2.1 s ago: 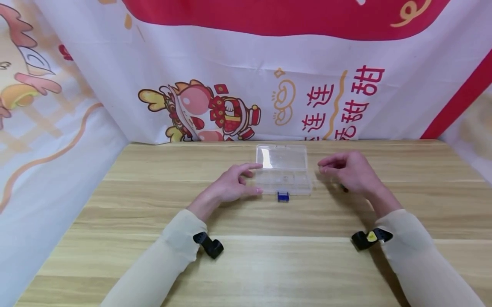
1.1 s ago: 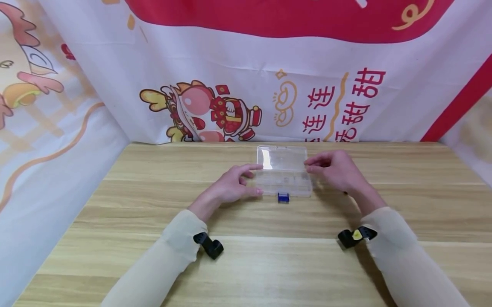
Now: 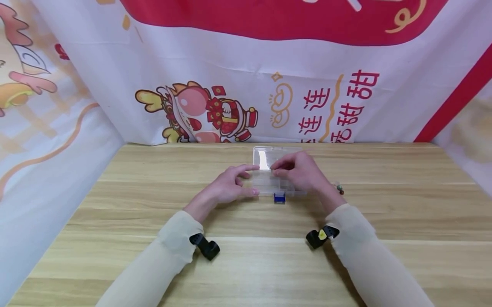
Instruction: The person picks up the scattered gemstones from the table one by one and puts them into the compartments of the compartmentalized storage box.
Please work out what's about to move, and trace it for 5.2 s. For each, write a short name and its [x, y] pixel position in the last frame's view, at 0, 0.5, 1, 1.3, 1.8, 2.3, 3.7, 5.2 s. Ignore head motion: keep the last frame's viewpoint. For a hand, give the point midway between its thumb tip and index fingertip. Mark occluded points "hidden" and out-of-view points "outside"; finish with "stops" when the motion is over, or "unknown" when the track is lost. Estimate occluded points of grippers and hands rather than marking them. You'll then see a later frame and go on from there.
small clear gemstone: [271, 171] [265, 173] [263, 174] [263, 174] [263, 174] [263, 174] stops
right hand: [269, 171] [262, 174] [260, 174] [260, 175] [260, 175] [261, 175] [260, 174] [331, 176]

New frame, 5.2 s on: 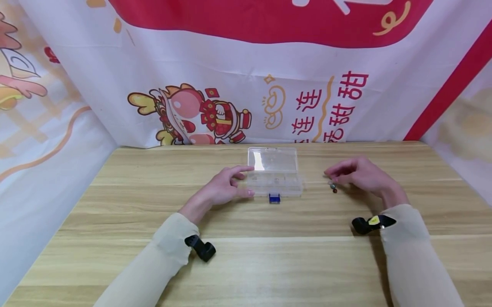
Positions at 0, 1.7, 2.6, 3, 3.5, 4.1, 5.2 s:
pale translucent gemstone: [331, 182] [328, 179] [320, 176] [315, 175] [306, 178] [299, 182] [294, 187]
right hand: [324, 176] [322, 176] [316, 174] [311, 174] [304, 178] [296, 183] [291, 187]

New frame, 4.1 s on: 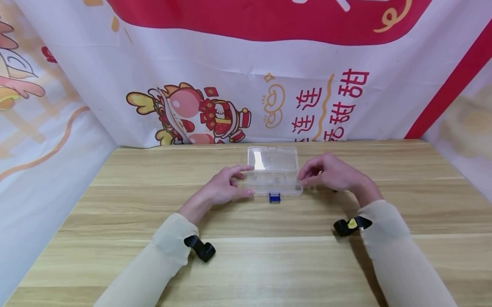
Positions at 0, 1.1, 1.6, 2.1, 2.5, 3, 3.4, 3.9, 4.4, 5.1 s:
right hand: [297, 182] [292, 186] [291, 186] [291, 186] [292, 187] [292, 186] [299, 178] [315, 176] [326, 179] [325, 185]

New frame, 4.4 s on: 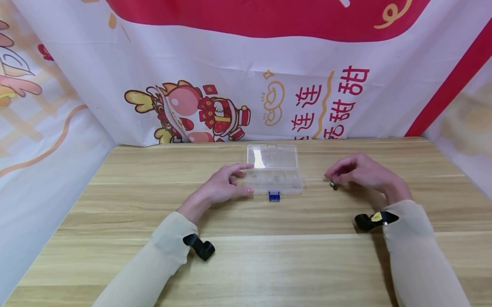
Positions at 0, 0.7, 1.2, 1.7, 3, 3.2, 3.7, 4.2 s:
teal green gemstone: [332, 184] [330, 184] [325, 181] [319, 180] [296, 178] [293, 178] [287, 179] [284, 181]
right hand: [326, 177] [324, 183] [321, 181] [315, 180] [292, 178] [290, 177] [284, 179] [281, 181]

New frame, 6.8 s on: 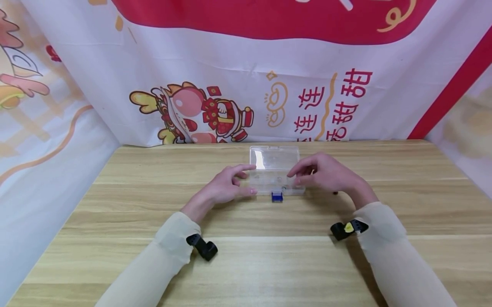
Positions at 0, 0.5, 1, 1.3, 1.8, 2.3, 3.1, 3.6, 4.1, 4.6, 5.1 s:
dark red gemstone: [335, 193] [335, 193] [335, 193] [335, 193] [334, 191] [328, 187] [324, 188] [314, 174] [304, 172] [294, 173] [283, 173]
right hand: [289, 179] [305, 179] [317, 184] [323, 186] [328, 191] [324, 186] [318, 188] [309, 176] [300, 173] [291, 174] [280, 174]

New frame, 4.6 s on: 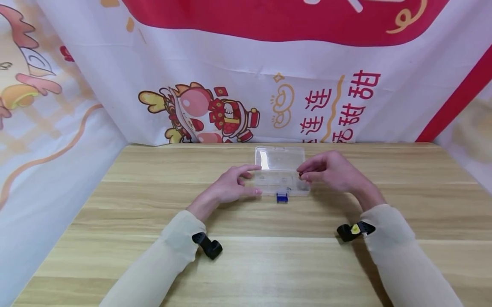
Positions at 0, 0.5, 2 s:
dark red gemstone: [300, 174] [289, 174] hidden
right hand: [296, 175] [285, 175] unknown

